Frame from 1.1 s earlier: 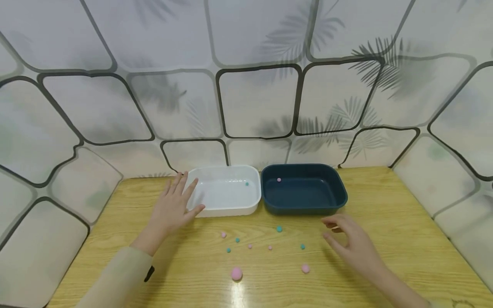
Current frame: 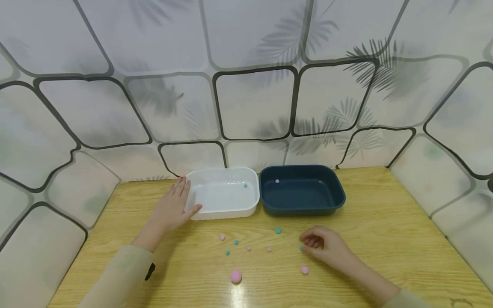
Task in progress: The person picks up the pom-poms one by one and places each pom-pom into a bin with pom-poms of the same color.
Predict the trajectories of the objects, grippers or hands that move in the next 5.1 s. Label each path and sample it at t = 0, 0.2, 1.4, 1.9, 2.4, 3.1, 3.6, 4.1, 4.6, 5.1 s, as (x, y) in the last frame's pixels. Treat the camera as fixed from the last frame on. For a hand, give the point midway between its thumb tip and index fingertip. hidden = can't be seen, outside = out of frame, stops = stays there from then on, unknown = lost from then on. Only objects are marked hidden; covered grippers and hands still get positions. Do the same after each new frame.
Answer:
small blue pom-pom: (301, 248) (301, 248) (295, 240) (282, 222) (271, 197) (255, 179) (244, 177) (241, 181) (223, 199) (223, 199)
right hand: (299, 243) (298, 246) (293, 240) (282, 223) (272, 197) (255, 179) (244, 178) (242, 181) (241, 183) (244, 180)

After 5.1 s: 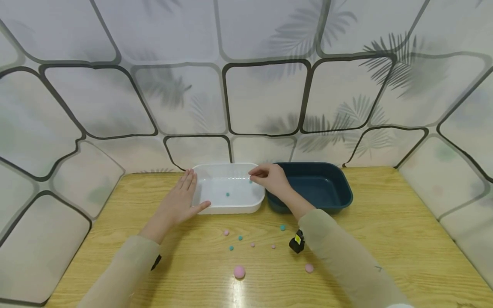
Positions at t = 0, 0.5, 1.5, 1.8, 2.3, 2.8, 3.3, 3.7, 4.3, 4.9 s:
right hand: (250, 176) (263, 174) (294, 204) (294, 214) (292, 225) (289, 226) (285, 226) (283, 226) stops

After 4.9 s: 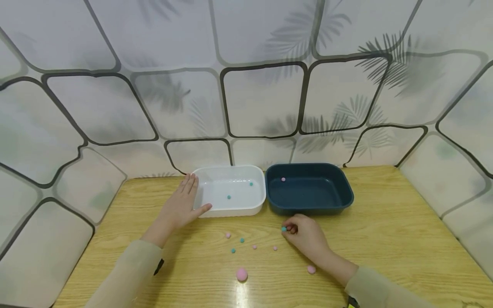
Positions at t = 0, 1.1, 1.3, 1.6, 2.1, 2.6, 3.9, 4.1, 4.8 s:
small blue pom-pom: (284, 229) (264, 208) (257, 202) (250, 195) (248, 189) (246, 188) (229, 202) stops
right hand: (283, 230) (263, 209) (257, 203) (249, 196) (247, 190) (245, 189) (247, 202) (247, 209) (243, 228)

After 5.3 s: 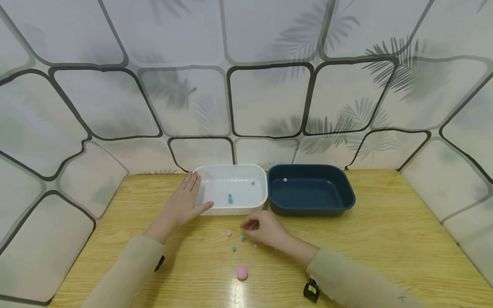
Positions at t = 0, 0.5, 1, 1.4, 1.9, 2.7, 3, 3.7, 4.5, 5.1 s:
small blue pom-pom: (243, 239) (243, 239) (243, 239) (242, 238) (242, 236) (240, 233) (237, 225) (237, 204) (246, 183) (248, 184)
right hand: (242, 231) (241, 236) (241, 240) (241, 239) (242, 239) (238, 233) (236, 226) (236, 205) (245, 183) (247, 186)

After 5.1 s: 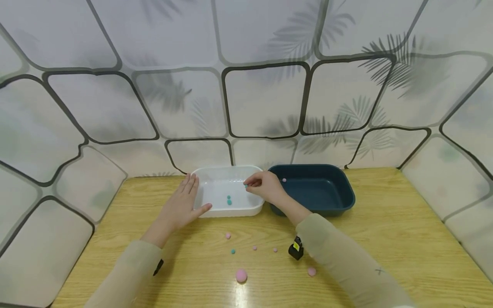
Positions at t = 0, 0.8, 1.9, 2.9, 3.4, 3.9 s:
small blue pom-pom: (246, 186) (203, 187) stops
right hand: (246, 187) (246, 187) (243, 195) (234, 222) (228, 237) (228, 242)

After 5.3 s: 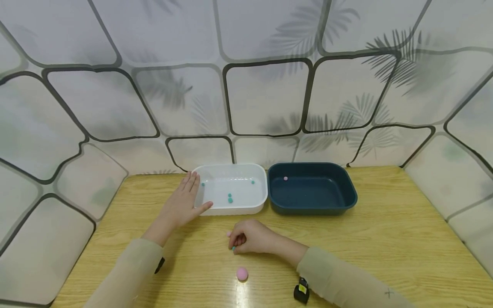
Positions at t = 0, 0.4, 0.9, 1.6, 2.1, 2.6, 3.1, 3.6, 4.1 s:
small blue pom-pom: (234, 249) (234, 248) (233, 247) (231, 237) (230, 220) (233, 204) (239, 193) (245, 184) (245, 186)
right hand: (232, 251) (232, 250) (232, 248) (230, 236) (230, 220) (234, 204) (240, 192) (244, 184) (245, 187)

